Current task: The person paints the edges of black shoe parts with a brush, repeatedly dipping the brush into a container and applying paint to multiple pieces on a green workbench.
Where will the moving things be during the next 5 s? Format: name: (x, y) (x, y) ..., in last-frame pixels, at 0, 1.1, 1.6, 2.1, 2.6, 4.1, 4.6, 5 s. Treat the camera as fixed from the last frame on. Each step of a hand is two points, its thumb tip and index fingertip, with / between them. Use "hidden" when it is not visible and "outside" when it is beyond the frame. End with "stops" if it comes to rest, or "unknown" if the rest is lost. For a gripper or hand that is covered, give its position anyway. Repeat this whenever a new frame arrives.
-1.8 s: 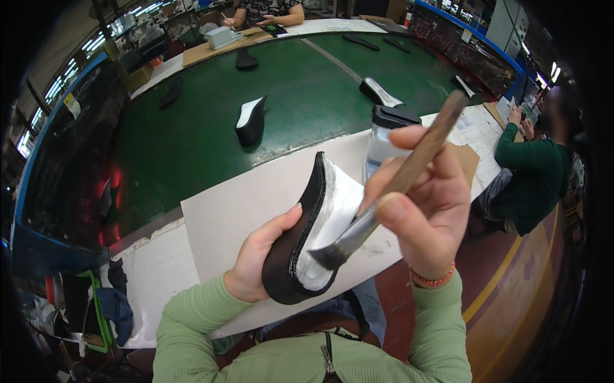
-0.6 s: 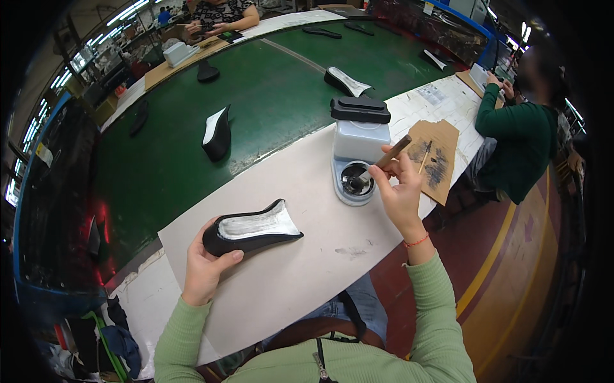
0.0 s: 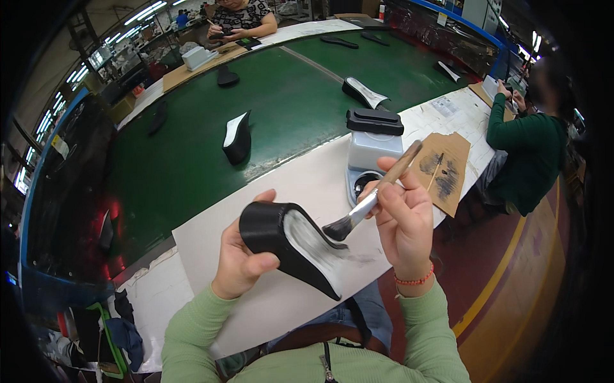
black and white wedge shoe heel: (291, 244) (280, 246) (276, 248) (280, 251) (294, 256) (287, 246) stops
wooden-handled brush: (376, 191) (413, 226) (417, 238) (419, 249) (412, 198) (412, 250) (411, 255) (410, 259)
left hand: (274, 259)/(268, 193) (300, 281)/(263, 199) (297, 283)/(258, 199) (297, 288)/(265, 200) (296, 285)/(276, 201) (294, 278)/(270, 198) (289, 271)/(274, 200) (281, 266)/(273, 200)
right hand: (385, 189)/(379, 164) (399, 243)/(440, 177) (391, 261)/(449, 186) (380, 280)/(450, 198) (420, 200)/(417, 133) (373, 272)/(458, 202) (367, 274)/(445, 211) (365, 277)/(439, 219)

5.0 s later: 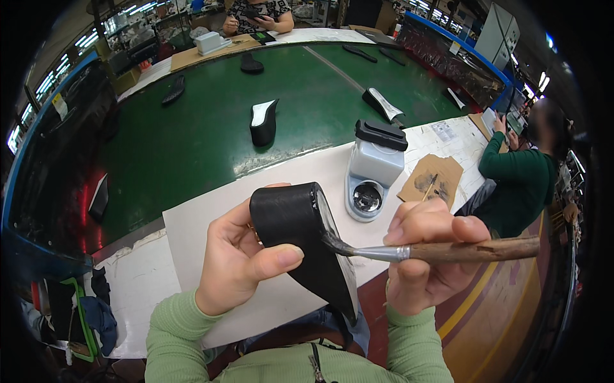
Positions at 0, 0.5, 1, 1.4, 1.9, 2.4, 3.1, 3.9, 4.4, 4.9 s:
black and white wedge shoe heel: (303, 237) (302, 237) (297, 237) (309, 251) (298, 229) (294, 226) (283, 230) (277, 212) (282, 203) (289, 197)
wooden-handled brush: (432, 252) (429, 259) (430, 270) (422, 207) (406, 196) (408, 214) (406, 237) (408, 252) (421, 222) (397, 187)
left hand: (298, 255)/(290, 190) (290, 248)/(288, 192) (271, 226)/(285, 195) (273, 218)/(299, 204) (275, 212)/(279, 178) (277, 212)/(273, 171) (262, 209)/(264, 177) (249, 193)/(258, 167) (249, 166)/(269, 165) (258, 169)/(283, 170)
right hand: (387, 268)/(460, 218) (384, 276)/(455, 227) (402, 296)/(452, 231) (401, 224)/(452, 170) (409, 197)/(431, 152) (396, 223)/(433, 165) (393, 251)/(430, 184) (389, 272)/(429, 210) (424, 225)/(431, 186) (389, 191)/(401, 175)

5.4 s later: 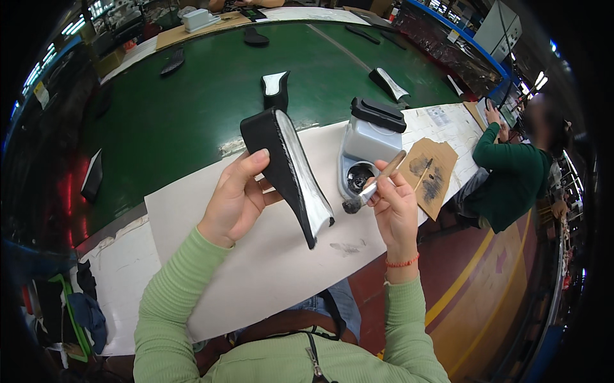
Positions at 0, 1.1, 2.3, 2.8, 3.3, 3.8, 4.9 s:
black and white wedge shoe heel: (285, 170) (289, 183) (273, 170) (269, 167) (268, 167) (272, 170) (277, 180)
wooden-handled brush: (375, 183) (402, 219) (408, 240) (409, 264) (406, 292) (417, 242) (334, 287)
left hand: (262, 151)/(281, 149) (270, 183)/(279, 151) (253, 166)/(258, 144) (248, 161)/(256, 145) (240, 155)/(255, 147) (244, 156)/(257, 150) (236, 149)/(277, 139)
right hand: (384, 177)/(379, 161) (401, 228)/(427, 180) (384, 253)/(435, 201) (365, 273)/(433, 234) (355, 303)/(424, 271) (410, 254)/(451, 206) (310, 281)/(339, 289)

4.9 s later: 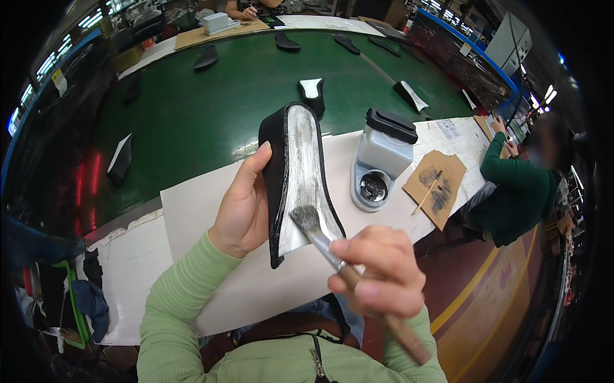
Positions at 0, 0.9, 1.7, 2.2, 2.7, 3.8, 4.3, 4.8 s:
black and white wedge shoe heel: (296, 182) (282, 171) (281, 164) (230, 124) (239, 107) (242, 113) stops
wooden-handled brush: (353, 279) (356, 313) (357, 272) (354, 229) (355, 229) (400, 208) (399, 208) (396, 205)
left hand: (261, 148)/(300, 141) (241, 136)/(285, 126) (251, 133)/(291, 125) (210, 119)/(227, 115) (225, 106)/(235, 101) (205, 147)/(204, 137) (205, 149)/(203, 140) (189, 170)/(186, 159)
right hand: (329, 274)/(360, 278) (337, 304)/(361, 316) (331, 277)/(359, 274) (353, 230)/(356, 216) (356, 230)/(359, 217) (401, 206)/(394, 205) (403, 208)/(396, 209) (400, 245)/(383, 243)

